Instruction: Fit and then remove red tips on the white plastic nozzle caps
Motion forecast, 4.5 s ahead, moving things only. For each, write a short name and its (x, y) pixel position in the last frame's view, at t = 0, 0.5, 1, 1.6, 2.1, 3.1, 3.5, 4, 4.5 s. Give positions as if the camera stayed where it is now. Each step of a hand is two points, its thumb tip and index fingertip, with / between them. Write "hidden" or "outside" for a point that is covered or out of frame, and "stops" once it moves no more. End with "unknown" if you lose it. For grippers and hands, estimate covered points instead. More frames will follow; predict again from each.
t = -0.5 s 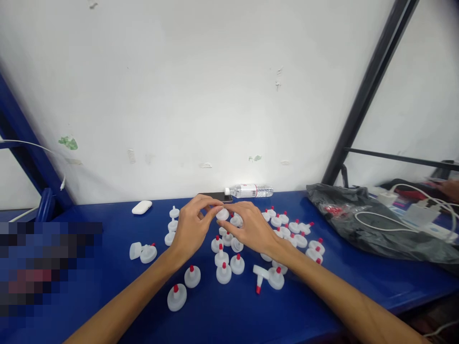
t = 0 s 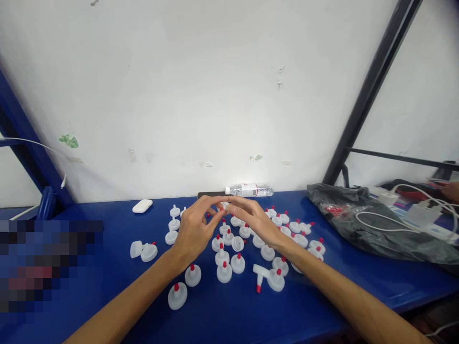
white plastic nozzle cap: (224, 206) (229, 211) (229, 216) (230, 214) (225, 228) stops
small red tip: (220, 206) hidden hidden hidden (225, 221) stops
left hand: (224, 210)/(228, 201) (225, 217)/(233, 207) (225, 219)/(235, 211) (223, 222)/(231, 219) (232, 224)/(231, 223) (224, 220)/(225, 224) (212, 224)/(209, 228) (209, 225)/(208, 227) (217, 215)/(213, 219)
right hand: (229, 207)/(219, 200) (223, 216)/(218, 206) (221, 222)/(217, 214) (222, 227)/(217, 219) (238, 199)/(233, 191) (233, 208)/(228, 210) (232, 212)/(226, 214) (230, 214)/(224, 217) (230, 213)/(223, 213)

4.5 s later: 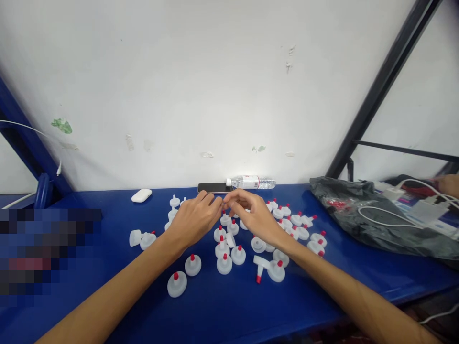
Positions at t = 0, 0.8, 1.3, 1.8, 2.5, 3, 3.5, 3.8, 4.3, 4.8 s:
white plastic nozzle cap: hidden hidden hidden (217, 212) (228, 199) (225, 202) (224, 205) (225, 208) (225, 211) (225, 215)
small red tip: hidden hidden hidden hidden hidden (211, 207) (217, 196) hidden hidden hidden
left hand: (218, 206)/(214, 210) (225, 211)/(230, 198) (228, 219)/(236, 211) (228, 217)/(233, 206) (219, 212)/(214, 217) (215, 216)/(210, 227) (216, 201)/(218, 202) (216, 203)/(221, 198) (216, 204)/(217, 206) (215, 206)/(217, 209)
right hand: (231, 203)/(224, 204) (223, 214)/(217, 209) (222, 230)/(217, 230) (225, 215)/(223, 218) (232, 201)/(231, 197) (231, 203)/(230, 200) (230, 207)/(227, 204) (229, 207)/(225, 204) (227, 210)/(224, 208) (229, 215)/(220, 213)

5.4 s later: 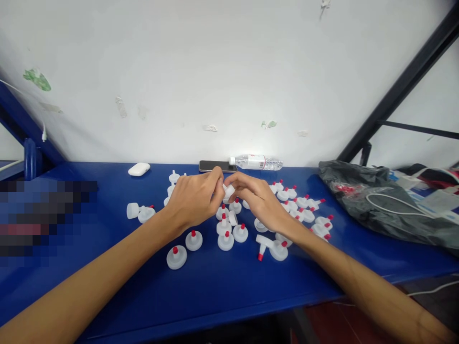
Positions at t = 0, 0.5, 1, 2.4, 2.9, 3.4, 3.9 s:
right hand: (241, 192)/(223, 190) (234, 195)/(219, 188) (231, 197)/(219, 187) (227, 201)/(220, 194) stops

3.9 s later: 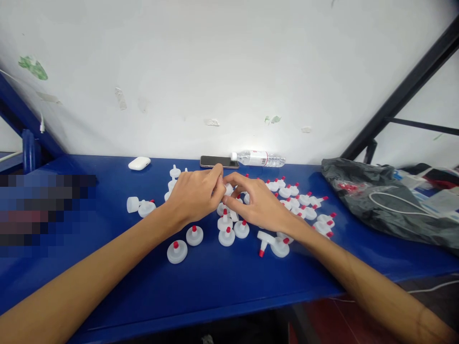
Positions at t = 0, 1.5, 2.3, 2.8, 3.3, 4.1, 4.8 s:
white plastic nozzle cap: (229, 190) (231, 187) (230, 191) (232, 183) (223, 170) (207, 176) (197, 179)
small red tip: hidden hidden hidden hidden hidden (178, 203) (192, 188)
left hand: (217, 180)/(218, 184) (220, 178)/(220, 178) (220, 183)/(218, 186) (222, 177)/(223, 177) (222, 167)/(222, 165) (184, 147)/(186, 153) (202, 181)/(193, 186)
right hand: (226, 198)/(220, 191) (228, 191)/(226, 186) (227, 196)/(223, 191) (226, 190)/(228, 170) (230, 185)/(226, 178) (229, 187)/(227, 192) (230, 186)/(227, 192)

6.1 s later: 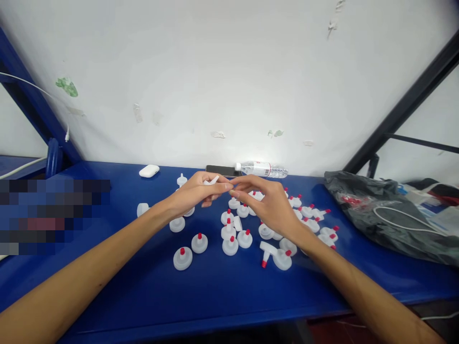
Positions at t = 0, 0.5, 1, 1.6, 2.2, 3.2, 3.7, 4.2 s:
white plastic nozzle cap: (212, 182) (217, 188) (226, 184) (229, 188) (228, 186) (237, 197) (235, 196) hidden
small red tip: (225, 185) (242, 182) (243, 182) (238, 185) (236, 175) (238, 185) (235, 186) hidden
left hand: (235, 188)/(232, 192) (225, 180)/(230, 181) (239, 189)/(236, 179) (241, 198)/(236, 191) (240, 185)/(237, 178) (253, 198)/(249, 189) (249, 194)/(247, 192) (221, 175)/(220, 181)
right hand: (234, 193)/(228, 184) (240, 186)/(242, 184) (239, 188)/(248, 187) (238, 187)/(246, 188) (234, 195)/(237, 178) (238, 197)/(235, 184) (234, 197)/(234, 184) (232, 195)/(233, 176)

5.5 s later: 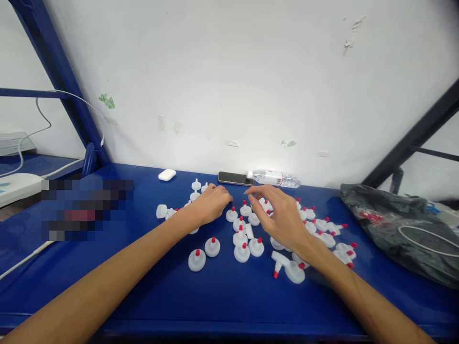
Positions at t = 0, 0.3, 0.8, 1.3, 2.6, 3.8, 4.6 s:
white plastic nozzle cap: hidden hidden hidden (221, 199) (240, 202) (248, 197) (254, 192)
left hand: (227, 201)/(231, 206) (226, 200)/(228, 208) (222, 191)/(230, 191) (214, 196)/(225, 197) (242, 188)/(248, 192) (241, 186)/(241, 186) (251, 184)/(248, 184)
right hand: (253, 199)/(247, 196) (252, 201)/(246, 198) (252, 201)/(245, 198) (250, 204)/(243, 201) (244, 206)/(244, 184) (247, 204)/(249, 191) (251, 200)/(259, 191)

